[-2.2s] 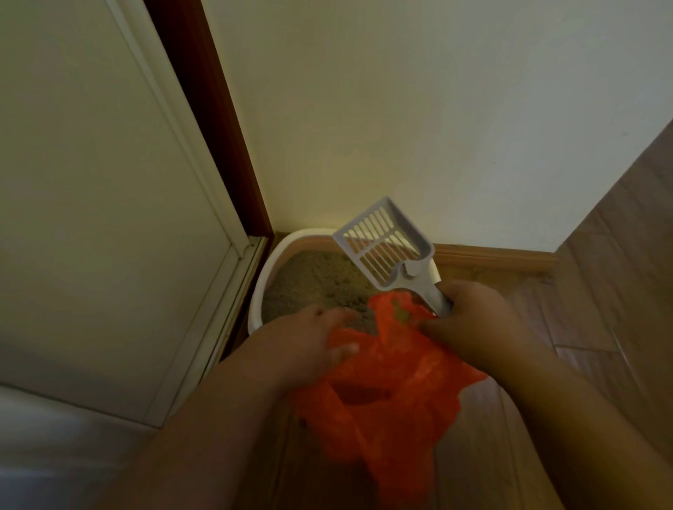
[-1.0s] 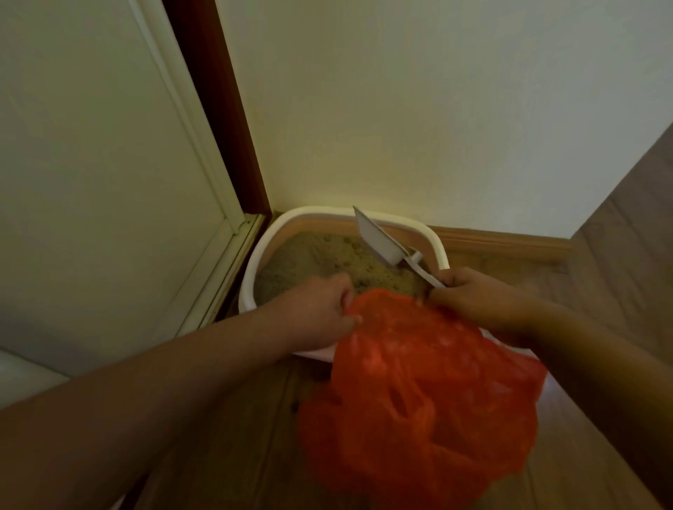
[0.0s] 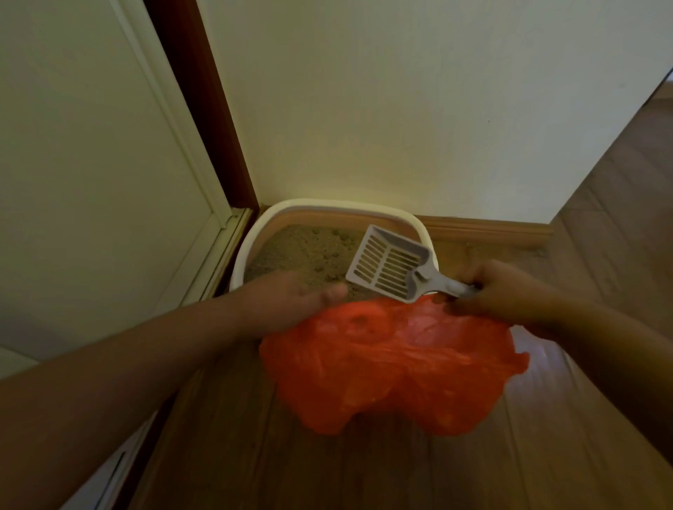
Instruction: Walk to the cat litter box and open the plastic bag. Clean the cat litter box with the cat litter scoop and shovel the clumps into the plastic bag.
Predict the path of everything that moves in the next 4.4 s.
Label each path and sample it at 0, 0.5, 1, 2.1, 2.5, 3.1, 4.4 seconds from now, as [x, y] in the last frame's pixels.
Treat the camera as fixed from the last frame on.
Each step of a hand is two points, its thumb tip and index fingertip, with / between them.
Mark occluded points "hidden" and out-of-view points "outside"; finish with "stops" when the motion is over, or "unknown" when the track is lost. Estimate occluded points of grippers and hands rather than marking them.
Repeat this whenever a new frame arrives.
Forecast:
red plastic bag: [389, 363] [385, 380] [385, 383] [386, 389] [385, 381] [394, 365] [393, 360]
gray slotted litter scoop: [408, 271] [395, 287] [403, 284] [410, 323] [409, 295] [376, 262] [376, 279]
left hand: [343, 291]/[302, 330] [318, 316]/[298, 338] [291, 333]/[325, 343] [304, 385]/[301, 326] [282, 362]/[311, 312] [316, 343]/[337, 286] [303, 329]/[318, 284]
right hand: [447, 305]/[445, 303] [435, 320]/[429, 317] [443, 322]/[430, 308] [446, 360]/[434, 339] [439, 324]/[436, 314] [398, 270]/[408, 262] [389, 284]/[410, 282]

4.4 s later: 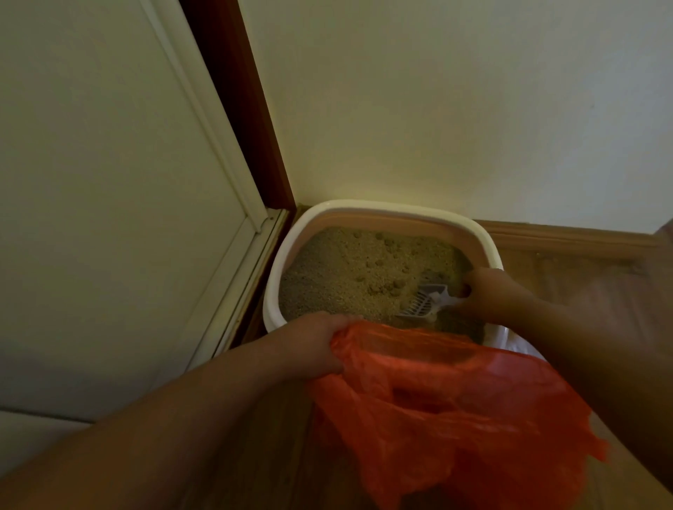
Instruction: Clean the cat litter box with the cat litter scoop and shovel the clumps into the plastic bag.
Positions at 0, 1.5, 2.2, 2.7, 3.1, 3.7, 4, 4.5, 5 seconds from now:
red plastic bag: [457, 415] [432, 408] [450, 430] [444, 415] [443, 405] [439, 407] [442, 410] [440, 409] [441, 417]
gray slotted litter scoop: [431, 301] [382, 263] [427, 261] [418, 261] [421, 262] [431, 327] [437, 334] [441, 341] [438, 345]
left hand: [345, 365]/[364, 308] [352, 350]/[372, 303] [352, 365]/[369, 314] [341, 353]/[352, 283] [342, 351]/[349, 280] [330, 338]/[341, 268] [337, 340]/[349, 271] [337, 338]/[351, 269] [328, 338]/[359, 270]
right hand: [447, 307]/[475, 308] [404, 281]/[408, 280] [464, 285]/[464, 276] [457, 286]/[460, 274] [460, 287]/[463, 277] [483, 318]/[473, 307] [472, 314]/[466, 303] [482, 321]/[464, 308] [482, 322]/[464, 312]

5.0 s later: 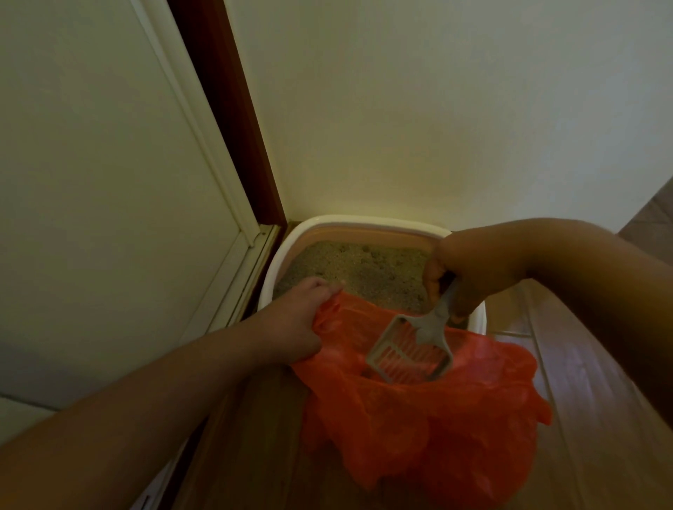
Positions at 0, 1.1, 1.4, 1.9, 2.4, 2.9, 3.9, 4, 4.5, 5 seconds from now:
red plastic bag: [424, 405] [415, 398] [401, 390] [363, 377] [385, 377] [415, 389] [416, 391] [417, 389] [411, 379] [380, 369]
gray slotted litter scoop: [419, 339] [380, 291] [356, 288] [329, 277] [351, 271] [405, 275] [411, 287] [409, 284] [394, 271] [363, 263]
left hand: [320, 338]/[346, 276] [310, 341]/[331, 305] [304, 339]/[323, 299] [299, 339]/[312, 298] [310, 338]/[323, 298] [327, 339]/[346, 300] [330, 339]/[349, 299] [330, 337]/[348, 297] [319, 337]/[340, 296] [310, 331]/[326, 288]
right hand: [456, 316]/[440, 309] [405, 296]/[413, 297] [375, 291]/[386, 300] [345, 283]/[349, 286] [370, 286]/[373, 287] [421, 286]/[430, 286] [429, 293]/[437, 300] [426, 289]/[433, 298] [404, 270]/[414, 285] [375, 271]/[382, 267]

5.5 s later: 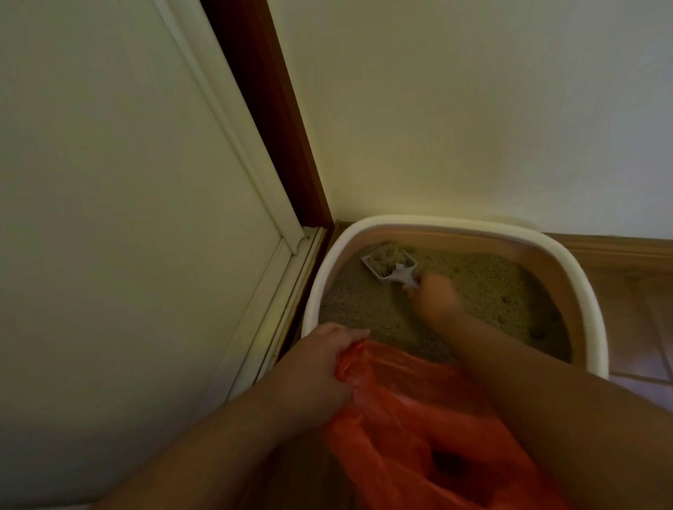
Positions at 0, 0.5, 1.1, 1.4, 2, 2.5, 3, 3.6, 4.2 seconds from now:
red plastic bag: [431, 436] [462, 446] [543, 491] outside [531, 500] outside outside [510, 500] [504, 493]
gray slotted litter scoop: [394, 269] [398, 263] [502, 260] [511, 259] [498, 302] [498, 431] [533, 448] [513, 387] [501, 389]
left hand: [355, 384]/[376, 319] [356, 390]/[372, 322] [447, 402]/[452, 308] [445, 476]/[430, 320] [398, 443]/[398, 313] [408, 463]/[401, 317] [394, 404]/[414, 303] [362, 395]/[382, 306] [355, 390]/[370, 305]
right hand: [407, 286]/[413, 280] [422, 285]/[428, 280] [547, 289]/[554, 283] [559, 290]/[561, 282] [564, 328]/[556, 307] [559, 404]/[534, 390] [564, 407]/[536, 402] [600, 375]/[570, 352] [573, 374]/[558, 365]

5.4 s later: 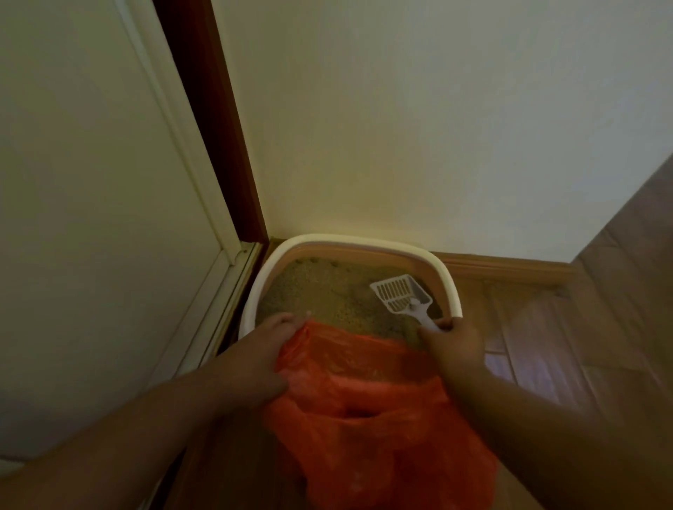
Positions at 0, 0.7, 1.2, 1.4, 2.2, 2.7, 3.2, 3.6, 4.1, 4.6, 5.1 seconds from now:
red plastic bag: [376, 421] [342, 418] [351, 406] [348, 407] [351, 395] [369, 394] [375, 391] [381, 387] [382, 385] [365, 367] [349, 359]
gray slotted litter scoop: [408, 301] [407, 342] [408, 330] [411, 327] [410, 342] [420, 320] [407, 297] [406, 298] [398, 289] [362, 282] [333, 275]
left hand: [299, 372]/[312, 304] [292, 385]/[314, 323] [297, 378]/[320, 318] [301, 379]/[324, 323] [310, 374]/[333, 321] [314, 373]/[334, 319] [314, 374]/[329, 314] [313, 373]/[327, 314] [314, 371]/[329, 312] [299, 365]/[312, 308] [289, 369]/[301, 309]
right hand: [420, 328]/[427, 328] [413, 358]/[420, 365] [401, 343]/[408, 345] [398, 345]/[422, 344] [394, 360]/[396, 355] [417, 341]/[429, 334] [417, 322]/[418, 304] [416, 319]/[414, 313] [414, 302]/[410, 292] [378, 287]/[375, 280] [351, 281]/[345, 274]

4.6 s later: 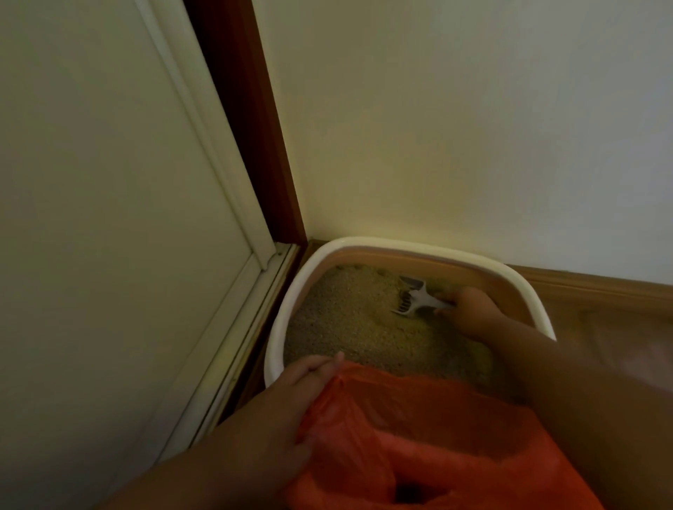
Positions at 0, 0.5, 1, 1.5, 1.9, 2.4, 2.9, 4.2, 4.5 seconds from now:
red plastic bag: [426, 447] [402, 431] [379, 429] [397, 443] [472, 496] outside outside outside outside
gray slotted litter scoop: [416, 300] [380, 288] [359, 295] [365, 289] [420, 303] [456, 313] [472, 330] [465, 466] [487, 383]
left hand: [331, 425]/[353, 350] [318, 429]/[338, 349] [303, 449]/[325, 357] [332, 435]/[344, 349] [356, 459]/[374, 360] outside/[380, 357] [368, 491]/[368, 342] [367, 478]/[365, 334] [356, 476]/[355, 337]
right hand: [437, 307]/[432, 297] [402, 297]/[395, 288] [378, 308]/[371, 300] [392, 314]/[390, 300] [462, 327]/[452, 312] [512, 343]/[495, 321] [550, 354]/[528, 327] [548, 434]/[508, 403] [584, 379]/[549, 350]

